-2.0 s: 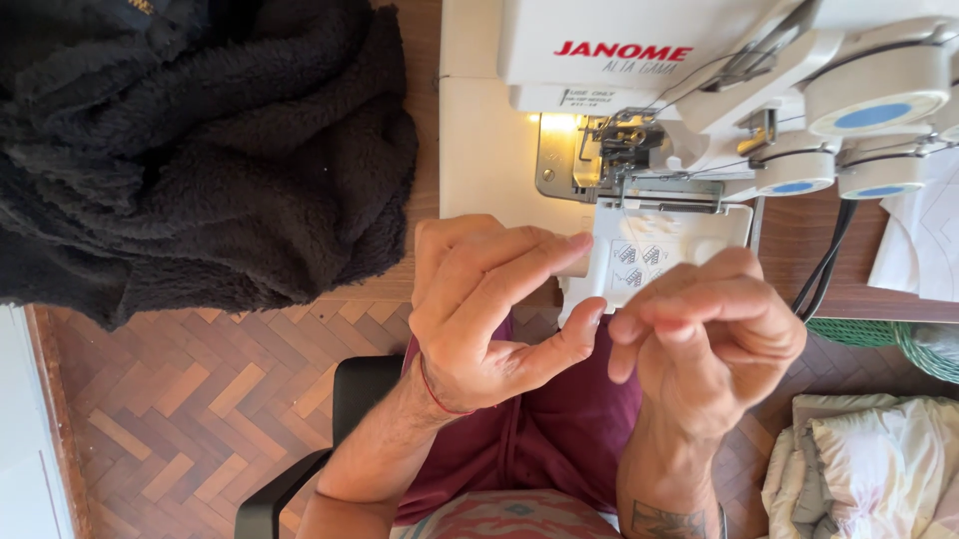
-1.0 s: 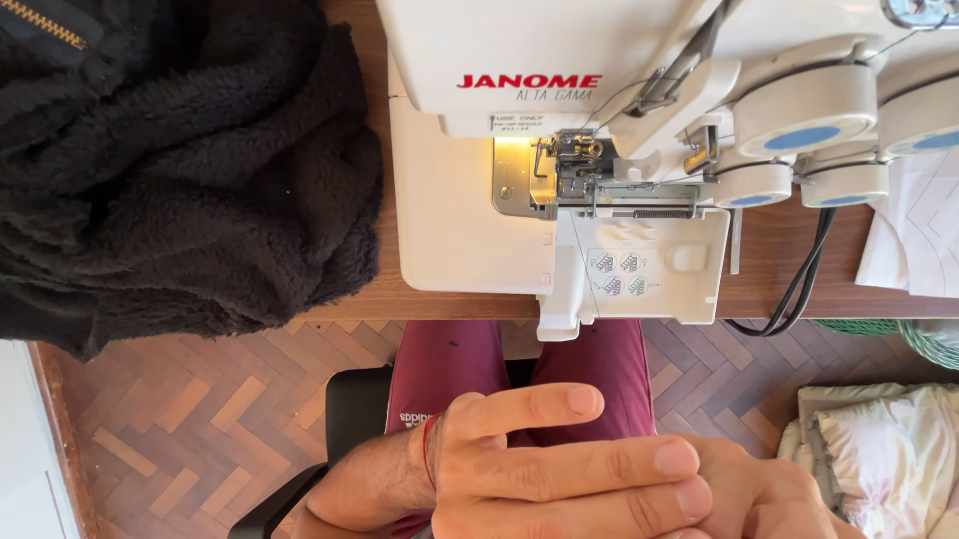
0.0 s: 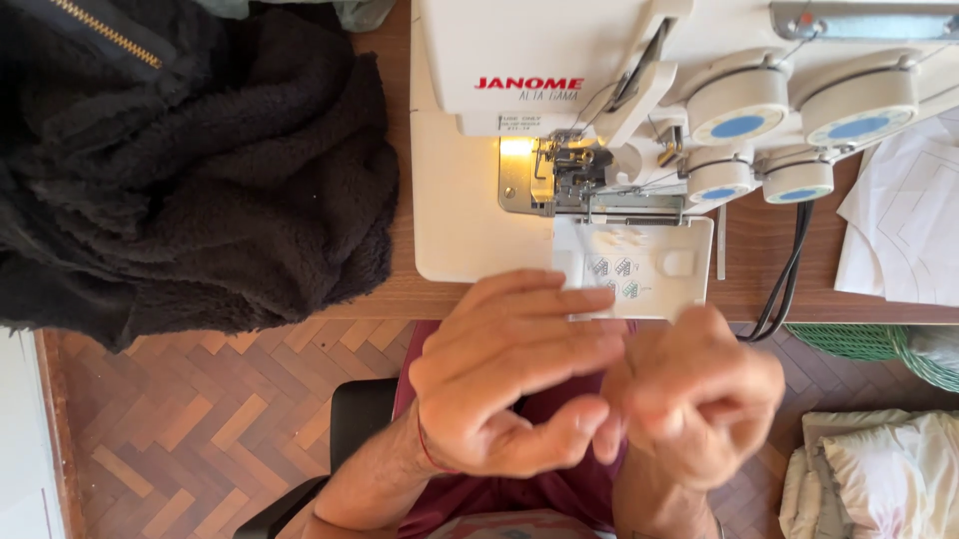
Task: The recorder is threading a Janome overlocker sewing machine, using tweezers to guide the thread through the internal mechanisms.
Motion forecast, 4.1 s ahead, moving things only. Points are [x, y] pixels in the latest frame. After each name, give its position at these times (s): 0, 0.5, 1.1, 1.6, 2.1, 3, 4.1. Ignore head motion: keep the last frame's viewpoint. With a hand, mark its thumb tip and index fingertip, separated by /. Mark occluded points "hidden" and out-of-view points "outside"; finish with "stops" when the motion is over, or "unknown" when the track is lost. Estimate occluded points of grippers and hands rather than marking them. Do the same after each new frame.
thin dark sewing thread: [607, 284] [597, 272] [615, 275] [632, 361] [639, 335] [616, 318] [630, 365]
left hand: [609, 393]/[603, 337] [611, 465]/[648, 455] [639, 458]/[660, 452] [613, 296]/[584, 187] [607, 280]/[583, 179] [606, 349]/[604, 335] [643, 423]/[625, 419]

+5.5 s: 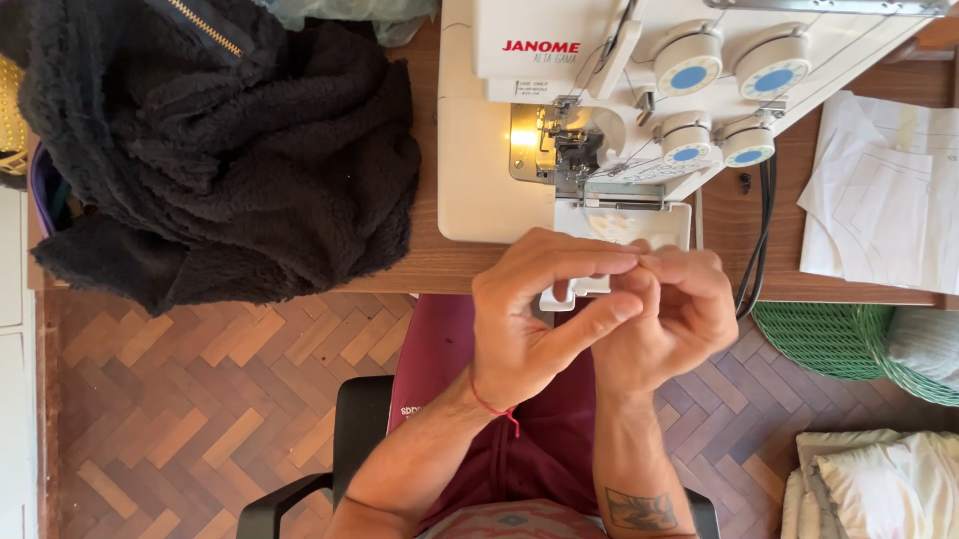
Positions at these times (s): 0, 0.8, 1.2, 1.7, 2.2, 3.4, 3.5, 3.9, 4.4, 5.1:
thin dark sewing thread: [622, 252] [573, 262] [578, 271] [582, 278] [584, 283] [569, 174] [568, 176] [557, 176] stops
left hand: [636, 304]/[622, 263] [586, 322]/[575, 316] [596, 333]/[584, 327] [598, 326]/[584, 321] [588, 309]/[578, 301] [476, 221]/[498, 98] [471, 216]/[478, 98] [469, 199]/[439, 74] [465, 200]/[432, 93] [466, 201]/[438, 89]
right hand: [638, 263]/[648, 272] [752, 117]/[760, 81] [740, 121]/[747, 79] [853, 174]/[832, 191] [603, 329]/[594, 292] [573, 174]/[586, 172] [574, 173]/[585, 173] [561, 179]/[572, 177] stops

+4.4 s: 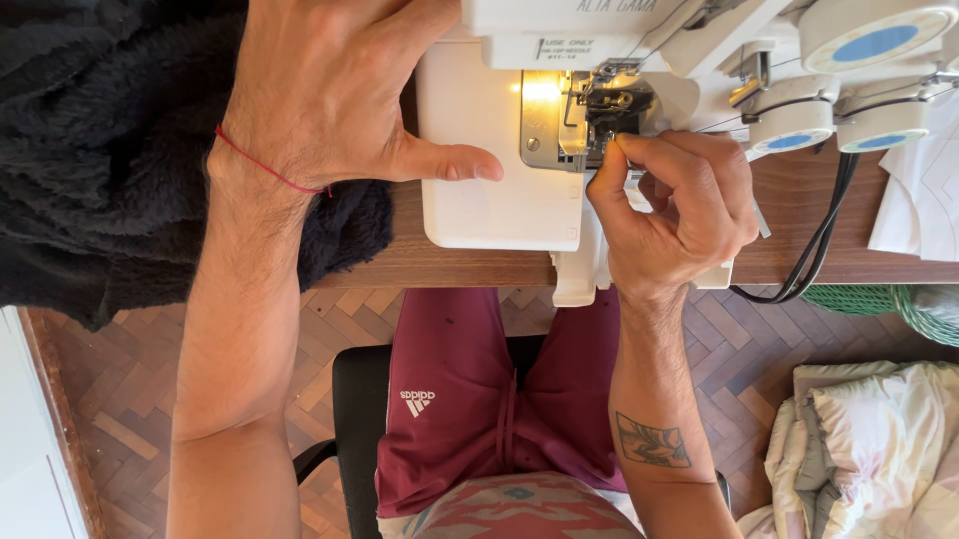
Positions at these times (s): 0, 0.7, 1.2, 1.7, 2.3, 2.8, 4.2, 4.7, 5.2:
thin dark sewing thread: [611, 138] [610, 143] [624, 225] [639, 259] [634, 215] [629, 148] [618, 135] stops
left hand: [488, 179]/[439, 17] [490, 179]/[447, 11] [620, 319]/[624, 221] [635, 294]/[632, 270] [610, 278]/[587, 201] [492, 198]/[430, 132] [491, 217]/[432, 138] stops
right hand: [612, 139]/[630, 144] [613, 143]/[626, 145] [657, 286]/[666, 274] [626, 308]/[681, 253] [627, 224]/[661, 227] [633, 144]/[652, 159] [619, 129]/[639, 149] stops

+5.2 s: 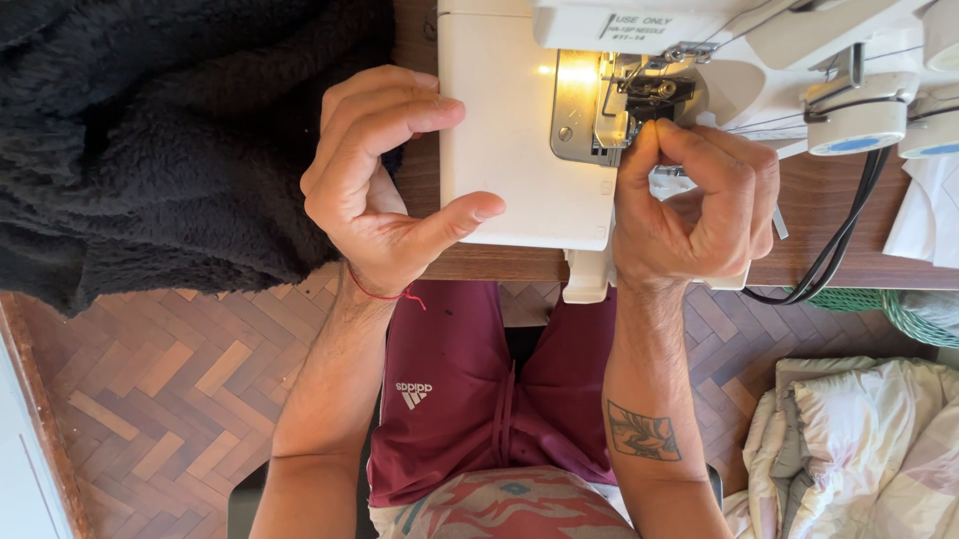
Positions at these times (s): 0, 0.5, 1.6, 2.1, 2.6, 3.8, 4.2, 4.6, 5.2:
thin dark sewing thread: [655, 120] [650, 119] [652, 116] [655, 183] [640, 270] [718, 204] [682, 179] [678, 122] [672, 118]
right hand: [651, 113]/[671, 136] [646, 113]/[666, 136] [651, 109]/[670, 133] [722, 184]/[728, 187] [818, 466]/[812, 511] [823, 297]/[779, 302] [761, 209]/[755, 232] [685, 109]/[702, 133] [676, 106]/[691, 129]

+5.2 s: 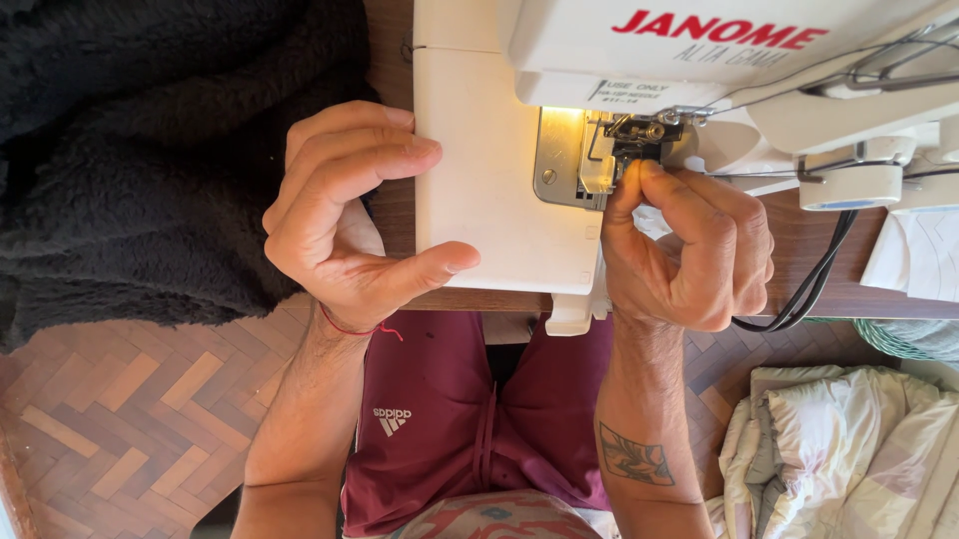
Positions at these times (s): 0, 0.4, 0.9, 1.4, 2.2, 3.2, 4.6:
left hand: [489, 246]/[422, 155] [491, 245]/[422, 155] [491, 247]/[423, 155] [491, 247]/[423, 156] [487, 247]/[417, 157] [495, 248]/[425, 159] [464, 210]/[426, 158]
right hand: [645, 148]/[659, 172] [640, 144]/[657, 166] [640, 146]/[657, 169] [643, 144]/[660, 166] [632, 155]/[654, 156] [633, 166]/[692, 158] [650, 189]/[683, 183]

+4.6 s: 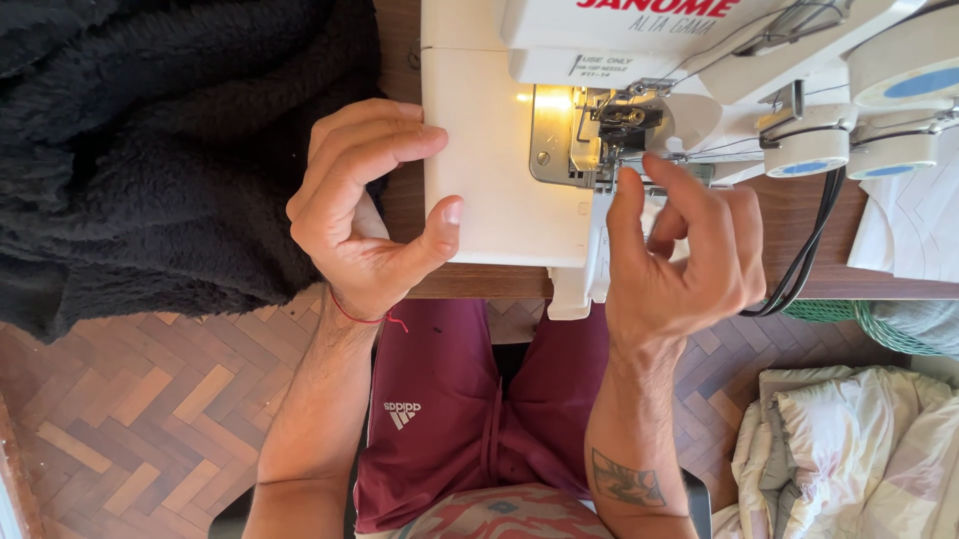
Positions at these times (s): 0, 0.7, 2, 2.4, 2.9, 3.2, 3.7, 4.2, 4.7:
thin dark sewing thread: [629, 154] [627, 136] [626, 119] [633, 141] [628, 114] [623, 118] [635, 120] [631, 116] [623, 116]
right hand: [632, 174]/[660, 164] [622, 145]/[642, 147] [625, 123]/[630, 156] [620, 162]/[659, 148] [655, 142]/[648, 119] [640, 142]/[638, 119] [647, 119]/[651, 113] [644, 136]/[651, 120] [644, 137]/[645, 117]

